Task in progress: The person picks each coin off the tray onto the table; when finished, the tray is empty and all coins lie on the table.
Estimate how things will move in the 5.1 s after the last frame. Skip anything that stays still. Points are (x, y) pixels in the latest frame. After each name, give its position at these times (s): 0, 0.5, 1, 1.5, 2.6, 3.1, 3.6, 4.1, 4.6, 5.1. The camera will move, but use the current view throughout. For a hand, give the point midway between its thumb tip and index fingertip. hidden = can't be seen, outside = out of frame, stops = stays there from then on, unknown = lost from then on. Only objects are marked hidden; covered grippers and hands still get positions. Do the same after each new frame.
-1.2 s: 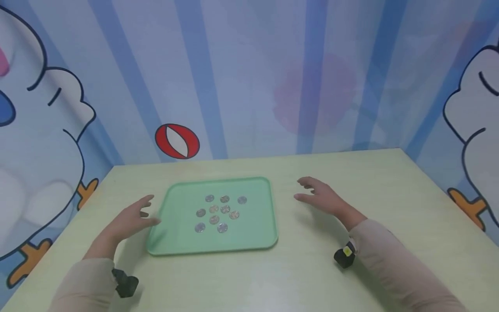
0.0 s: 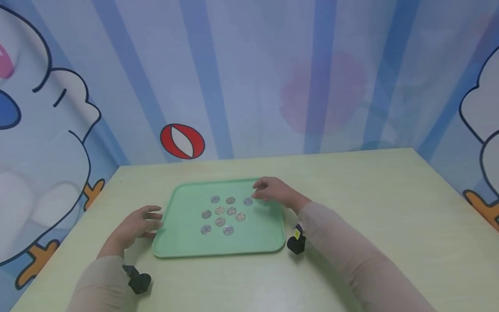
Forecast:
silver coin: (248, 201) (248, 201) (247, 202) (247, 203) (255, 194) (269, 187) (286, 185) (293, 188) stops
right hand: (252, 189) (247, 193) (248, 197) (248, 198) (254, 189) (266, 182) (284, 180) (291, 183) stops

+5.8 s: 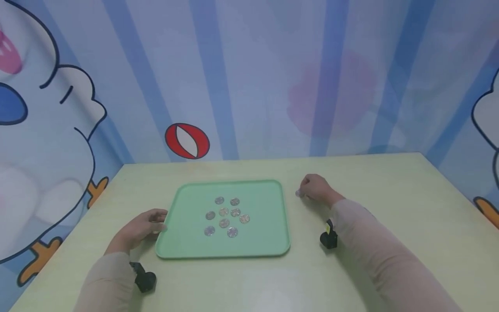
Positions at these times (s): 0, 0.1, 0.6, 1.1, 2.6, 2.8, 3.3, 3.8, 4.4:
right hand: (296, 187) (295, 186) (287, 184) (276, 186) (247, 208) (245, 210) (244, 212) (245, 212) (248, 208)

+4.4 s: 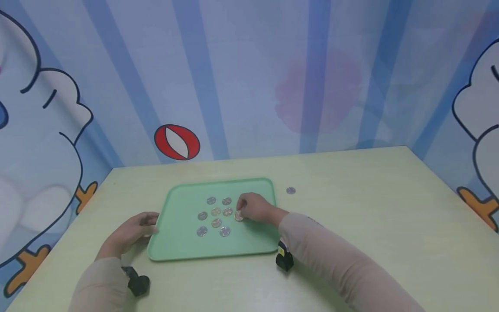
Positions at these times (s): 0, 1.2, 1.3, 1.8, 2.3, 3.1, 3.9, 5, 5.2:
silver coin: (239, 216) (265, 193) (269, 191) (285, 188) (296, 188) (305, 189) (307, 189) hidden hidden
right hand: (240, 207) (264, 186) (267, 186) (282, 184) (293, 183) (301, 184) (302, 185) (294, 180) (288, 182)

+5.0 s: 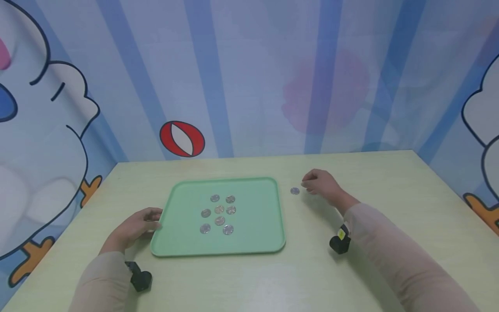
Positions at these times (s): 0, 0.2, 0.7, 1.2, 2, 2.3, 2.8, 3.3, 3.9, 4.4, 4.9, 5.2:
silver coin: (228, 230) (228, 230) (228, 230) (228, 230) (228, 230) (228, 230) (227, 230) (227, 230) (231, 229) (233, 228) (243, 222) (249, 219)
right hand: (298, 180) (292, 182) (274, 191) (254, 205) (236, 217) (233, 217) (229, 222) (228, 224) (234, 220) (234, 219) (243, 213) (250, 211)

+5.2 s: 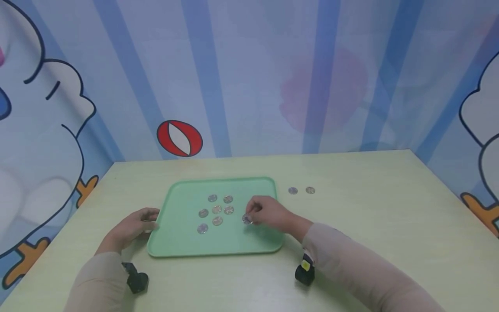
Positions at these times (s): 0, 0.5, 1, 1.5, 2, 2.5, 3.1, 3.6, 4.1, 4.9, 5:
silver coin: (247, 219) (263, 210) (284, 204) (303, 198) (322, 192) (329, 190) stops
right hand: (248, 211) (263, 203) (280, 198) (299, 191) (316, 188) (322, 186) (320, 185) (321, 186) (322, 185) (317, 179) (313, 179)

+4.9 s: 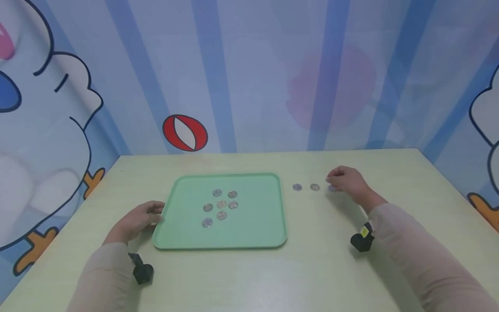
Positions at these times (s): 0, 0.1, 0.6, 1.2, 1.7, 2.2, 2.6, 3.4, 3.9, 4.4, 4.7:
right hand: (322, 176) (318, 176) (303, 176) (277, 179) (257, 184) (241, 190) (237, 195) (232, 200) stops

